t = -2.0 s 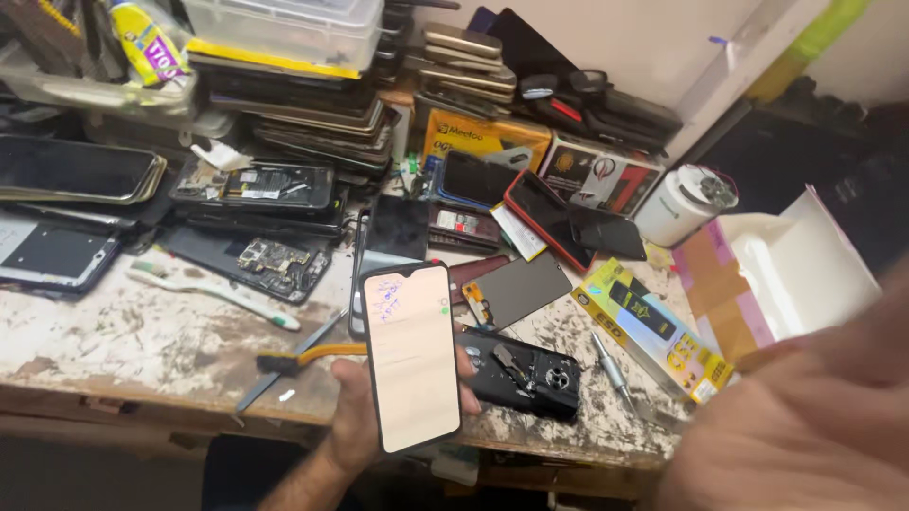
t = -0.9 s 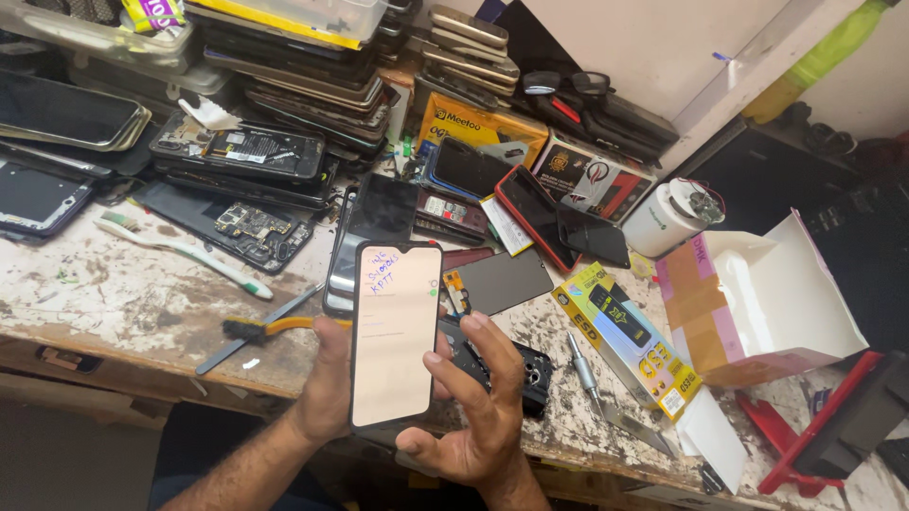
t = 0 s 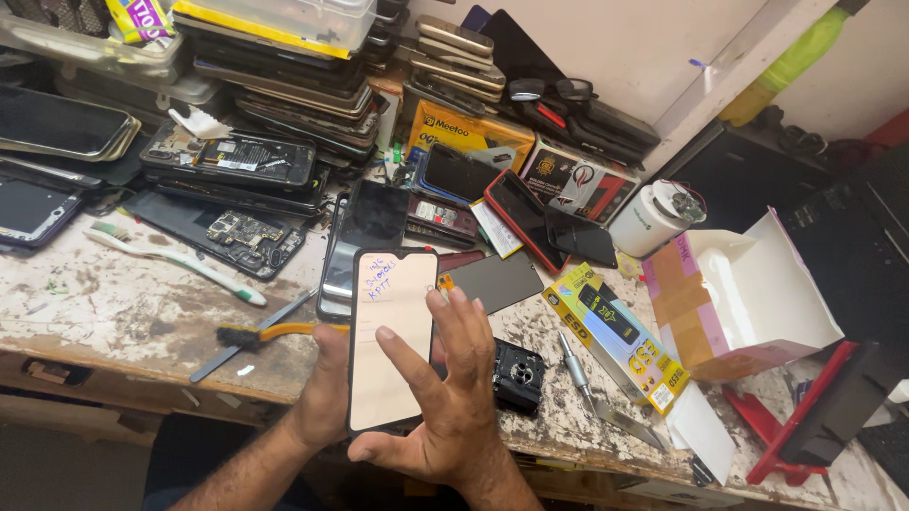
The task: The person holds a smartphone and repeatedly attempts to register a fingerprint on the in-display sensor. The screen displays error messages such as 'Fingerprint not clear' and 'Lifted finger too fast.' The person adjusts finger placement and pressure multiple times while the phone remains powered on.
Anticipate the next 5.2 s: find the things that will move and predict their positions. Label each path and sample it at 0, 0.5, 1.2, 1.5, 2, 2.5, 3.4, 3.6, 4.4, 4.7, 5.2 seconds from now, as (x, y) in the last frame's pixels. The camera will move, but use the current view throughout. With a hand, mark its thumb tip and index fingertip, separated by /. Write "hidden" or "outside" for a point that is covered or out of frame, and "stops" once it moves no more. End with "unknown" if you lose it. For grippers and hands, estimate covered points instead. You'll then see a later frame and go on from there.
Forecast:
left hand: (309, 332)/(419, 317) (311, 330)/(414, 308) (310, 329)/(424, 334) (303, 328)/(423, 331) (301, 327)/(420, 322) (304, 330)/(427, 332) (316, 336)/(403, 304) (308, 334)/(416, 316) (304, 326)/(428, 330) (303, 323)/(428, 327) (310, 319)/(425, 322)
right hand: (349, 461)/(385, 332) (354, 429)/(396, 308) (386, 384)/(435, 292) (387, 395)/(428, 313) (381, 455)/(417, 363) (402, 424)/(444, 330) (331, 397)/(377, 271) (346, 399)/(394, 271) (398, 423)/(444, 306) (406, 439)/(457, 325) (403, 477)/(419, 371)

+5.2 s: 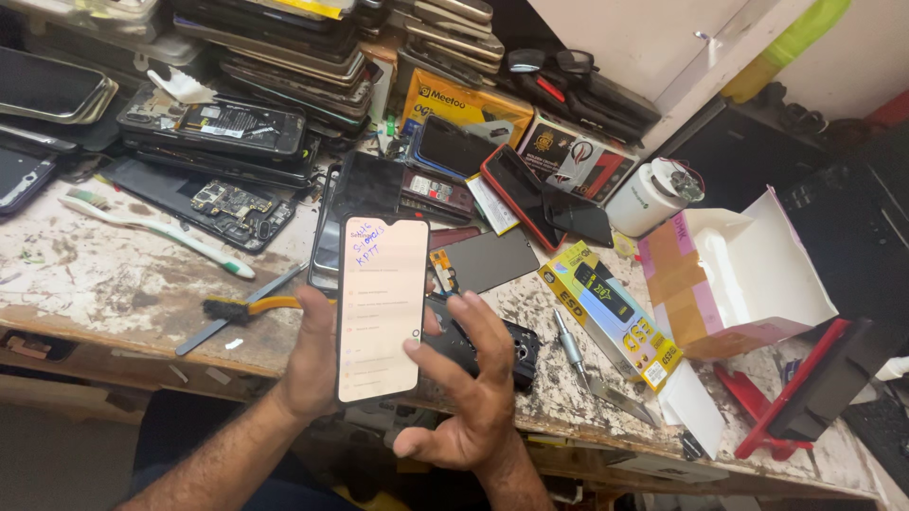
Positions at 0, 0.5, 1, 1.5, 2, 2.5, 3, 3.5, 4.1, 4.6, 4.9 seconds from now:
right hand: (396, 450)/(412, 345) (381, 430)/(403, 321) (380, 432)/(399, 322) (387, 458)/(396, 348) (381, 423)/(404, 317) (383, 461)/(394, 351) (383, 428)/(404, 319) (385, 462)/(396, 354) (381, 432)/(405, 319) (383, 433)/(411, 321) (377, 453)/(388, 344)

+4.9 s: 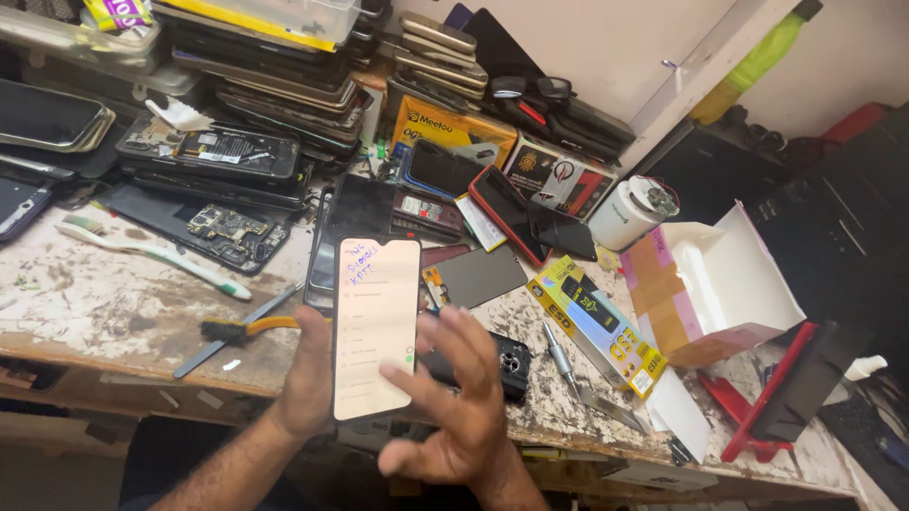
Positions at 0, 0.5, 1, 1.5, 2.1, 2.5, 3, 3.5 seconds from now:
left hand: (292, 310)/(408, 315) (291, 314)/(395, 290) (287, 312)/(411, 324) (285, 317)/(409, 322) (286, 313)/(413, 315) (288, 311)/(406, 303) (283, 317)/(410, 311) (293, 317)/(406, 317)
right hand: (376, 473)/(386, 365) (334, 394)/(372, 270) (383, 415)/(414, 292) (397, 485)/(412, 376) (381, 489)/(397, 395) (361, 503)/(380, 401) (366, 497)/(390, 392) (344, 468)/(379, 351)

